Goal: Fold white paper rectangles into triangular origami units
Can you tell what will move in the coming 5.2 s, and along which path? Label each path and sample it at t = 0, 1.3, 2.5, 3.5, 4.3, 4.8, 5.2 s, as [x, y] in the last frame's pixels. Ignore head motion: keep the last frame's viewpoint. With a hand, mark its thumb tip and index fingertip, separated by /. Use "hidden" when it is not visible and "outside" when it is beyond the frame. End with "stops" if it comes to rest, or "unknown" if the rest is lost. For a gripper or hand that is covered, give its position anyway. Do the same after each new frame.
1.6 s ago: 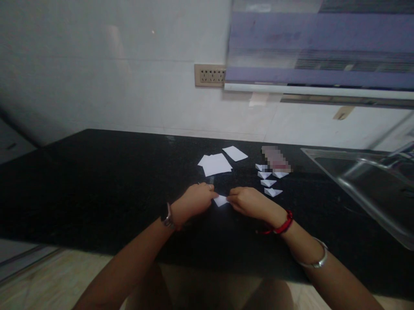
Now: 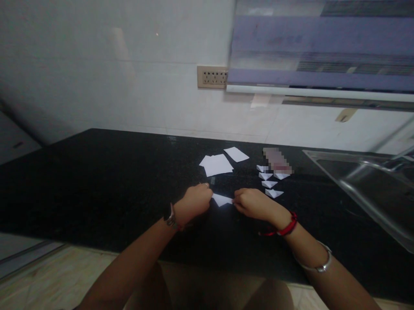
small folded white paper: [222, 201] [221, 201] [221, 187] [222, 189] [226, 188] stops
left hand: [207, 196]/[211, 200] [213, 199]/[211, 196] [221, 184]/[220, 182] [220, 191]/[220, 177] [220, 188]/[223, 184] [226, 188]/[223, 187] [222, 190]/[223, 185]
right hand: [237, 204]/[239, 208] [229, 201]/[229, 199] [228, 191]/[224, 191] [229, 191]/[222, 187] [232, 189]/[225, 184] [231, 189]/[226, 181] [234, 187]/[227, 183]

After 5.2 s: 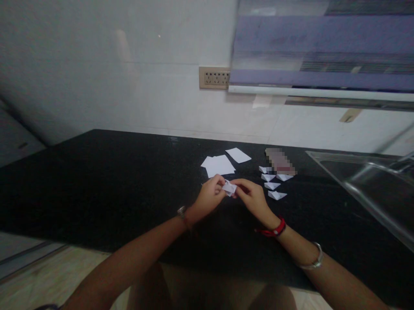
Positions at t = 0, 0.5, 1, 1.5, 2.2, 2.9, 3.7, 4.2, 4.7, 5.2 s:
small folded white paper: [229, 188] [226, 186] [225, 186] [227, 185] [229, 185] [230, 191] [228, 199] [227, 202] [230, 196] [229, 195]
left hand: [225, 191]/[226, 186] [224, 188]/[223, 183] [222, 187]/[223, 181] [227, 187]/[225, 182] [224, 186]/[227, 184] [226, 185]/[227, 186] [228, 190]/[223, 194] [228, 192]/[225, 196] [226, 190]/[227, 191] [228, 189]/[229, 188]
right hand: [236, 188]/[229, 184] [232, 191]/[225, 185] [232, 191]/[225, 186] [236, 187]/[228, 181] [239, 192]/[230, 188] [238, 190]/[228, 187] [233, 194]/[225, 193] [228, 197]/[226, 198] [233, 189]/[232, 190] [231, 189]/[228, 189]

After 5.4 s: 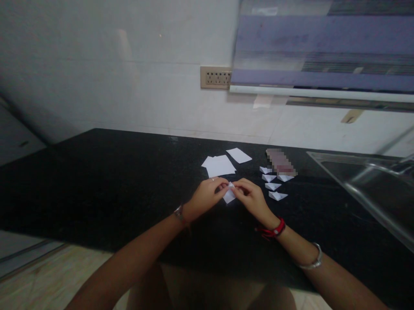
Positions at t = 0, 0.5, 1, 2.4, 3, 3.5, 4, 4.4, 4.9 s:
left hand: [228, 188]/[229, 185] [230, 190]/[232, 188] [228, 189]/[226, 185] [228, 187]/[225, 191] [222, 182]/[221, 187] [227, 185]/[230, 186] [232, 196]/[228, 190] [228, 190]/[228, 190] [227, 189]/[230, 189]

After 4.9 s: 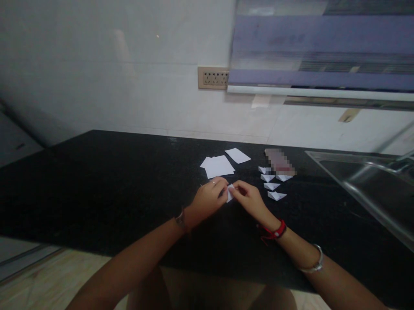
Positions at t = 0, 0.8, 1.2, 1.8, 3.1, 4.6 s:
left hand: [225, 190]/[229, 190] [225, 190]/[227, 192] [228, 193]/[230, 193] [226, 189]/[224, 183] [229, 192]/[228, 191] [231, 200]/[227, 198]

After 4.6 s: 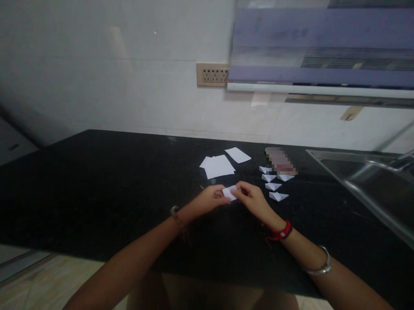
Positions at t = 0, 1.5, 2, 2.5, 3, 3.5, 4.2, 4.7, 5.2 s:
small folded white paper: [230, 193] [231, 192] [229, 188] [228, 196] [227, 198] stops
left hand: [232, 201]/[228, 199] [228, 190]/[226, 200] [229, 194]/[226, 200] [223, 198]/[224, 195] [222, 197]/[223, 197] [221, 196]/[222, 199] stops
right hand: [232, 190]/[236, 197] [235, 188]/[233, 191] [233, 192]/[230, 186] [232, 199]/[229, 192] [232, 197]/[228, 194] [234, 197]/[230, 198] [234, 202]/[230, 204] [233, 201]/[230, 201] [235, 201]/[236, 205]

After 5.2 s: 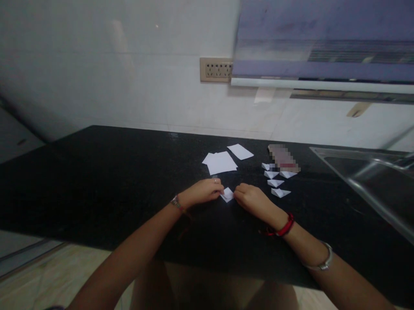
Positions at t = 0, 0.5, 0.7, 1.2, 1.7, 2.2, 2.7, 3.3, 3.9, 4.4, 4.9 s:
left hand: [220, 193]/[223, 197] [218, 194]/[221, 198] [213, 194]/[221, 200] [214, 197]/[224, 199] [214, 197]/[223, 200] [213, 198]/[223, 200] [214, 200]/[224, 201] [221, 197]/[223, 200] [223, 202]/[222, 195] [223, 202]/[221, 197] [224, 195]/[222, 194]
right hand: [237, 197]/[238, 200] [236, 201]/[235, 205] [236, 203]/[235, 206] [239, 201]/[237, 204] [235, 201]/[231, 202] [237, 200]/[229, 201] [239, 201]/[235, 203] [242, 199]/[236, 203] [233, 202]/[232, 197] [233, 202]/[233, 200] [232, 198]/[233, 196]

